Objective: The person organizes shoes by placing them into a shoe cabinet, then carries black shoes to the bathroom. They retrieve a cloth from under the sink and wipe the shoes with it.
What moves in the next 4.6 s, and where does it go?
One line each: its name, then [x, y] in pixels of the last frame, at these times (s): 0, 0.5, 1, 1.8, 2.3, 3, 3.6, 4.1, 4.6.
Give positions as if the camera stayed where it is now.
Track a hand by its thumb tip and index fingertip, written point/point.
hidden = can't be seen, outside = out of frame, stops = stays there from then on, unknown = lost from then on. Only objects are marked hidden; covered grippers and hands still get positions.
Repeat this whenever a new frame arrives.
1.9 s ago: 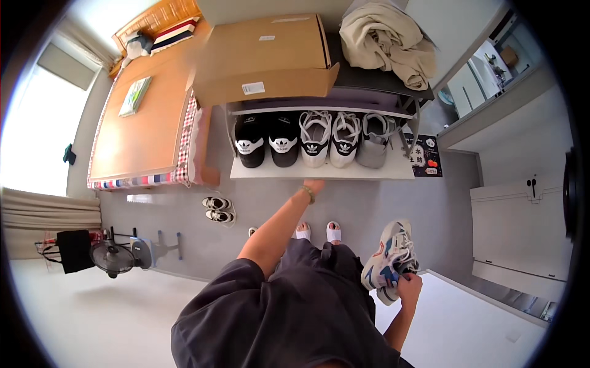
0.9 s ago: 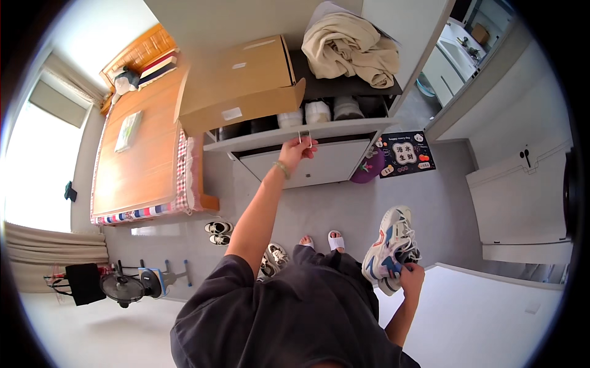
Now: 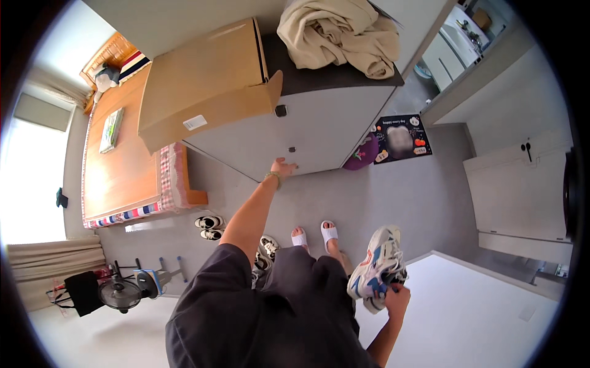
gray tilt-out cabinet door: [292, 155] [276, 151] [278, 170] [278, 180] stops
pair of white and blue sneakers: [378, 269] [368, 270] [364, 256] [267, 188] [256, 197] [254, 182] [249, 178] [244, 186] [244, 186]
left hand: [295, 162]/[287, 160] [281, 148]/[277, 147] [291, 181]/[292, 182] [273, 249]/[271, 249] [260, 301]/[255, 301] [257, 202]/[249, 194] [252, 211]/[241, 203] [300, 295]/[300, 294] [266, 275]/[266, 276]
right hand: [388, 288]/[391, 286] [381, 291]/[385, 288] [383, 282]/[387, 276] [288, 200]/[292, 194] [271, 208]/[276, 202] [278, 200]/[283, 193] [265, 181]/[270, 174] [251, 237]/[249, 231] [228, 236]/[227, 232]

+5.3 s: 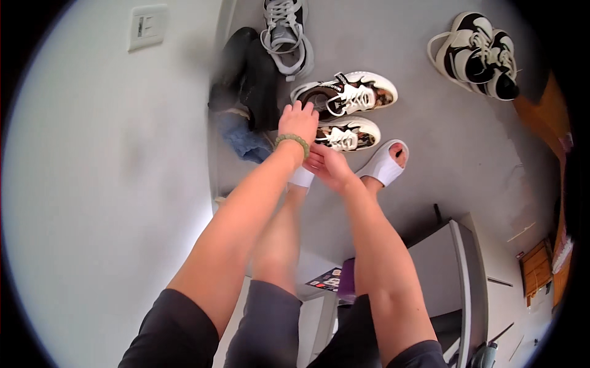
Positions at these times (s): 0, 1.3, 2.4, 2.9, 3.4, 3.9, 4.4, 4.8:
pair of white, black and brown sneakers: [343, 112] outside [347, 362] outside [364, 366] outside outside outside
gray sneaker: [287, 35] [236, 231] outside outside outside outside [313, 366] [324, 357]
left hand: [310, 121]/[310, 117] [211, 289]/[202, 264] outside outside outside outside outside [349, 366]/[361, 364]
right hand: [315, 146]/[307, 147] outside [342, 363]/[348, 353] [355, 364]/[359, 362] [347, 355]/[359, 357] outside outside/[303, 363] [314, 361]/[316, 355]

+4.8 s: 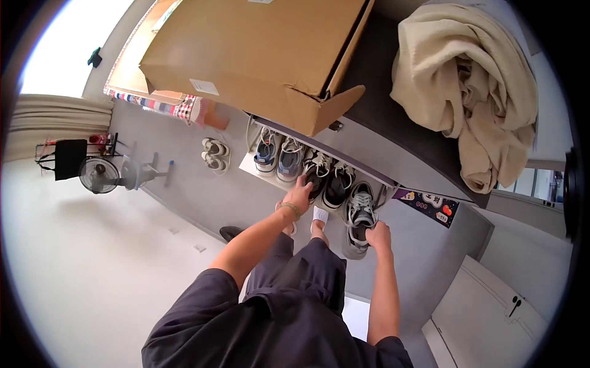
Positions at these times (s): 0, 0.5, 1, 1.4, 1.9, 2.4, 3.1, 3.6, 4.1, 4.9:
gray sneaker: [360, 219] [371, 199] [369, 196] [371, 195] [371, 195] [365, 193] [366, 193] [368, 194] [361, 197] [361, 197]
left hand: [306, 199]/[311, 187] [310, 186]/[312, 173] [310, 183]/[313, 171] [270, 169]/[266, 152] [292, 175]/[296, 165] [303, 184]/[306, 175] [326, 186]/[328, 182] [315, 218]/[327, 203] [299, 207]/[306, 188] [289, 252]/[289, 245]
right hand: [369, 229]/[373, 227] [374, 203]/[378, 206] [359, 208]/[374, 202] [331, 197]/[339, 183] [337, 200]/[343, 185] [351, 209]/[363, 194] [353, 210]/[359, 202] [357, 209]/[372, 201] [337, 225]/[335, 224] [334, 196]/[325, 192]

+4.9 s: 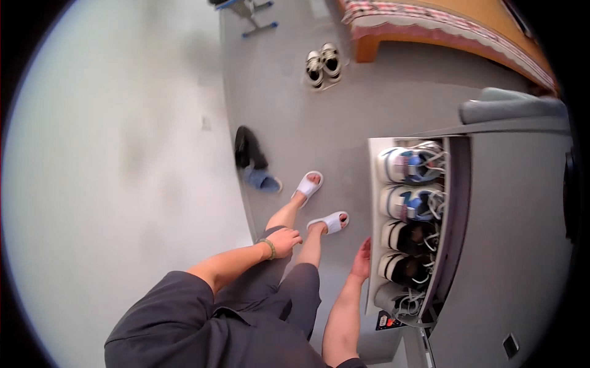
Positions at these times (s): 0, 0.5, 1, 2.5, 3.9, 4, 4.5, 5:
gray tilt-out cabinet door: [380, 235] [382, 232] [386, 229] [427, 222] stops
pair of black and white high-tops: [323, 65] [323, 65] [323, 65] [323, 65] [325, 83] [325, 83] [317, 150] [339, 245]
left hand: [292, 247]/[301, 242] [295, 256]/[300, 252] [290, 252]/[297, 248] [285, 216]/[285, 206] [263, 137]/[262, 138] [266, 136]/[265, 137] [272, 156]/[270, 159] [292, 192]/[293, 178]
right hand: [380, 253]/[379, 240] [384, 259]/[383, 250] [388, 259]/[387, 256] [389, 238]/[391, 234] [320, 96]/[330, 96] [324, 92]/[332, 93] [321, 162]/[331, 167] [333, 274]/[337, 273]

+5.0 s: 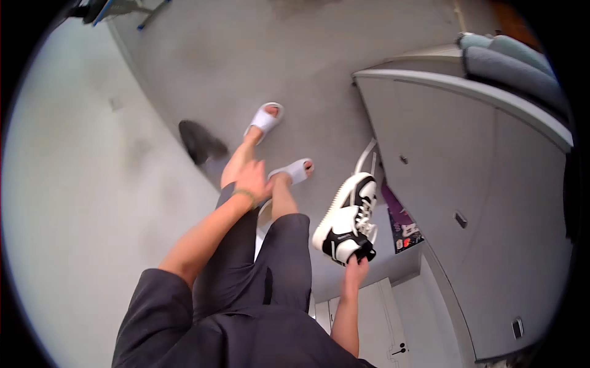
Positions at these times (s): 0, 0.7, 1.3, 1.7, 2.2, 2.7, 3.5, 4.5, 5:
gray tilt-out cabinet door: [396, 147] [385, 135] [375, 144] [349, 141] [346, 151] stops
pair of black and white high-tops: [348, 221] [339, 251] [342, 257] [352, 247] [350, 151] [345, 115] [351, 116] stops
fuzzy blue slipper: [219, 163] [219, 163] [219, 163] [219, 163] [219, 163] [219, 163] [219, 163] [220, 166] [204, 152]
left hand: [269, 182]/[262, 163] [385, 167]/[389, 145] [371, 159]/[371, 158] [335, 162]/[335, 161] [311, 166]/[310, 160] [324, 137]/[322, 114] [209, 162]/[206, 155] [229, 180]/[223, 174] [210, 176]/[203, 168]
right hand: [353, 253]/[355, 248] [342, 275]/[340, 270] [344, 285]/[344, 280] [363, 286]/[369, 274] [364, 171]/[364, 171] [353, 119]/[360, 125] [305, 176]/[314, 170] [259, 172]/[261, 171] [235, 191]/[236, 175]

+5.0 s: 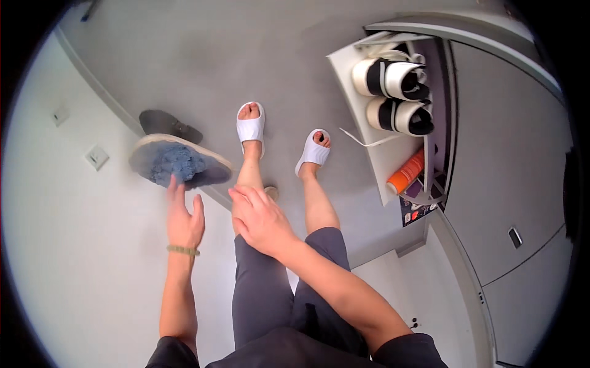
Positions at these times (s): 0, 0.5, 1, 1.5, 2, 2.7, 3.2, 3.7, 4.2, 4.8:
fuzzy blue slipper: [180, 163] [403, 199] [430, 178] [431, 155] [433, 150] [438, 143] [437, 157] [437, 157] [437, 157] hidden
fuzzy blue slipper: [270, 194] [270, 194] [270, 194] [270, 194] [270, 194] [270, 194] [253, 204] [228, 216] [294, 257] [445, 161]
left hand: [195, 196]/[182, 182] [379, 213]/[386, 192] [410, 173]/[419, 153] [370, 165]/[371, 162] [280, 185]/[281, 180] [259, 225]/[257, 223] [265, 196]/[262, 187] [237, 235]/[233, 230] [256, 279]/[257, 282] [309, 259]/[317, 238]
right hand: [237, 218]/[235, 193] [396, 219]/[405, 214] [433, 188]/[434, 184] [432, 170]/[444, 179] [434, 153]/[440, 170] [427, 153]/[438, 152] [348, 167]/[344, 162] [302, 194]/[299, 183] [348, 234]/[324, 221] [437, 195]/[449, 189]

